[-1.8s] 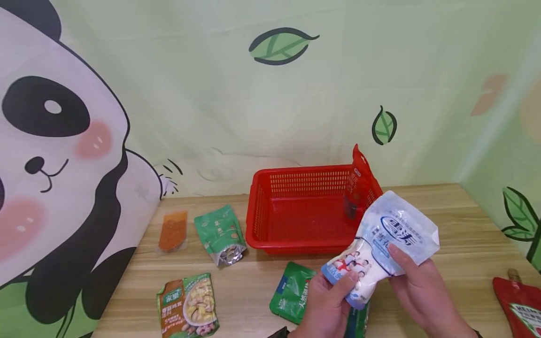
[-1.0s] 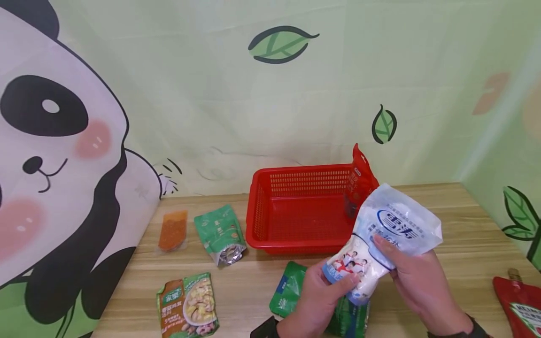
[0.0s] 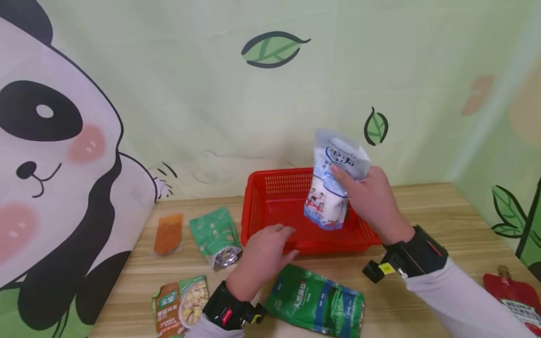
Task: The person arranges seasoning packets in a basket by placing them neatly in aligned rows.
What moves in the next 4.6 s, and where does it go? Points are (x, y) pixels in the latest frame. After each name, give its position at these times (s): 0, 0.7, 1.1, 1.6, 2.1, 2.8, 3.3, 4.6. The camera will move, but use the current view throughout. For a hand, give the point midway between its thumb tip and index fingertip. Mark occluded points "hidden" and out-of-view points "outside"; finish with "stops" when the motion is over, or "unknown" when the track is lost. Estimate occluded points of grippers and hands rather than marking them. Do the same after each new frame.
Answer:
white and blue salt pouch: (332, 182) (320, 179) (322, 187) (323, 192) (324, 194) (323, 196) (324, 199) (326, 199)
right hand: (325, 165) (311, 166) (313, 173) (316, 178) (316, 183) (314, 186) (318, 192) (319, 205)

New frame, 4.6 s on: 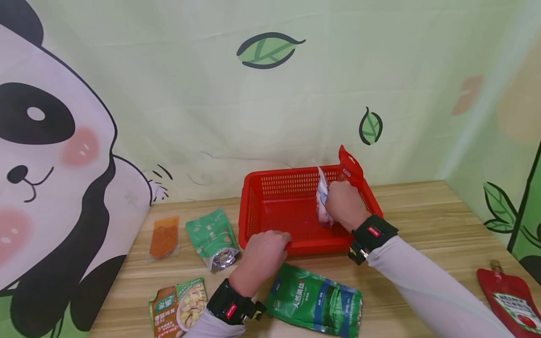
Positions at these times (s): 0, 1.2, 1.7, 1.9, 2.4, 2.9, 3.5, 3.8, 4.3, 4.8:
left hand: (285, 243) (285, 242) (282, 242) (281, 243) (278, 243) (276, 245) (277, 269) (273, 272) stops
right hand: (316, 204) (324, 210) (325, 211) (322, 214) (322, 220) (319, 228) (326, 245) (329, 245) (332, 243) (333, 243)

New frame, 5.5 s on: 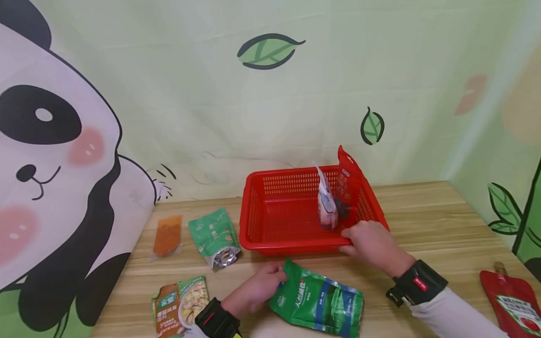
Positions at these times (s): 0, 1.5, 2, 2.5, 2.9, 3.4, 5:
dark green pouch with blue stripe: (316, 298) (314, 289) (310, 283) (311, 278) (312, 270) (313, 264) (302, 212)
left hand: (286, 266) (299, 263) (299, 264) (299, 260) (299, 252) (303, 240) (310, 223)
right hand: (333, 243) (332, 243) (327, 242) (315, 247) (296, 268) (294, 259) unknown

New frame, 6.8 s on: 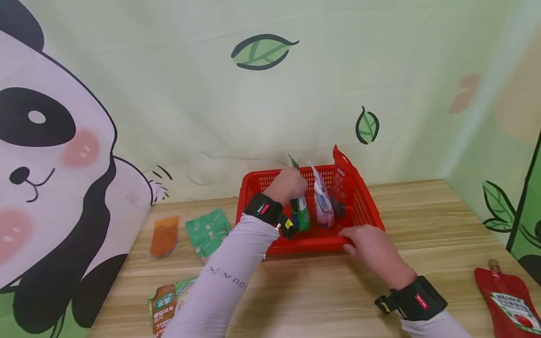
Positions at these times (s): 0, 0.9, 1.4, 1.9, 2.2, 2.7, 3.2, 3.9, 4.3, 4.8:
left hand: (296, 186) (304, 190) (307, 196) (310, 200) (310, 201) (303, 210) (265, 197) (212, 241) (217, 241) (223, 237)

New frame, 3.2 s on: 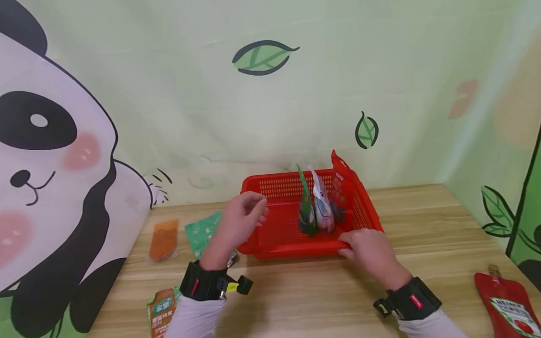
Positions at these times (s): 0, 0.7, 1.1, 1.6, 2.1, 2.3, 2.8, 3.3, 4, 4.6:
light green pouch with silver bottom: (203, 235) (211, 241) (213, 240) (219, 233) (219, 234) (218, 234) (213, 232) (201, 219) (231, 217) (278, 235)
left hand: (265, 201) (212, 245) (216, 245) (223, 241) (226, 238) (225, 239) (217, 238) (209, 225) (238, 225) (279, 238)

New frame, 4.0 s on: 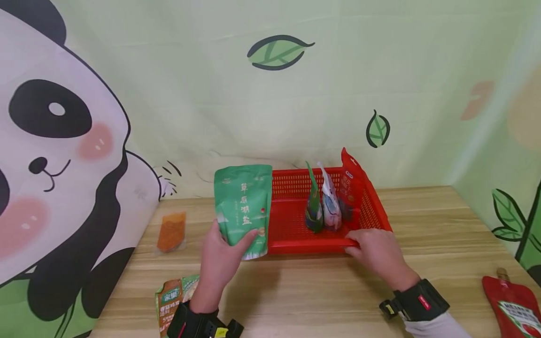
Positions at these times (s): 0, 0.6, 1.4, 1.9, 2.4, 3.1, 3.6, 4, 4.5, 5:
light green pouch with silver bottom: (244, 210) (291, 230) (324, 237) (332, 240) (336, 233) (331, 215) (315, 199) (312, 199) (297, 210) (293, 201)
left hand: (247, 219) (287, 233) (316, 239) (320, 241) (309, 237) (328, 213) (323, 216) (316, 216) (294, 191) (284, 195)
right hand: (335, 239) (335, 238) (321, 228) (317, 227) (321, 219) unknown

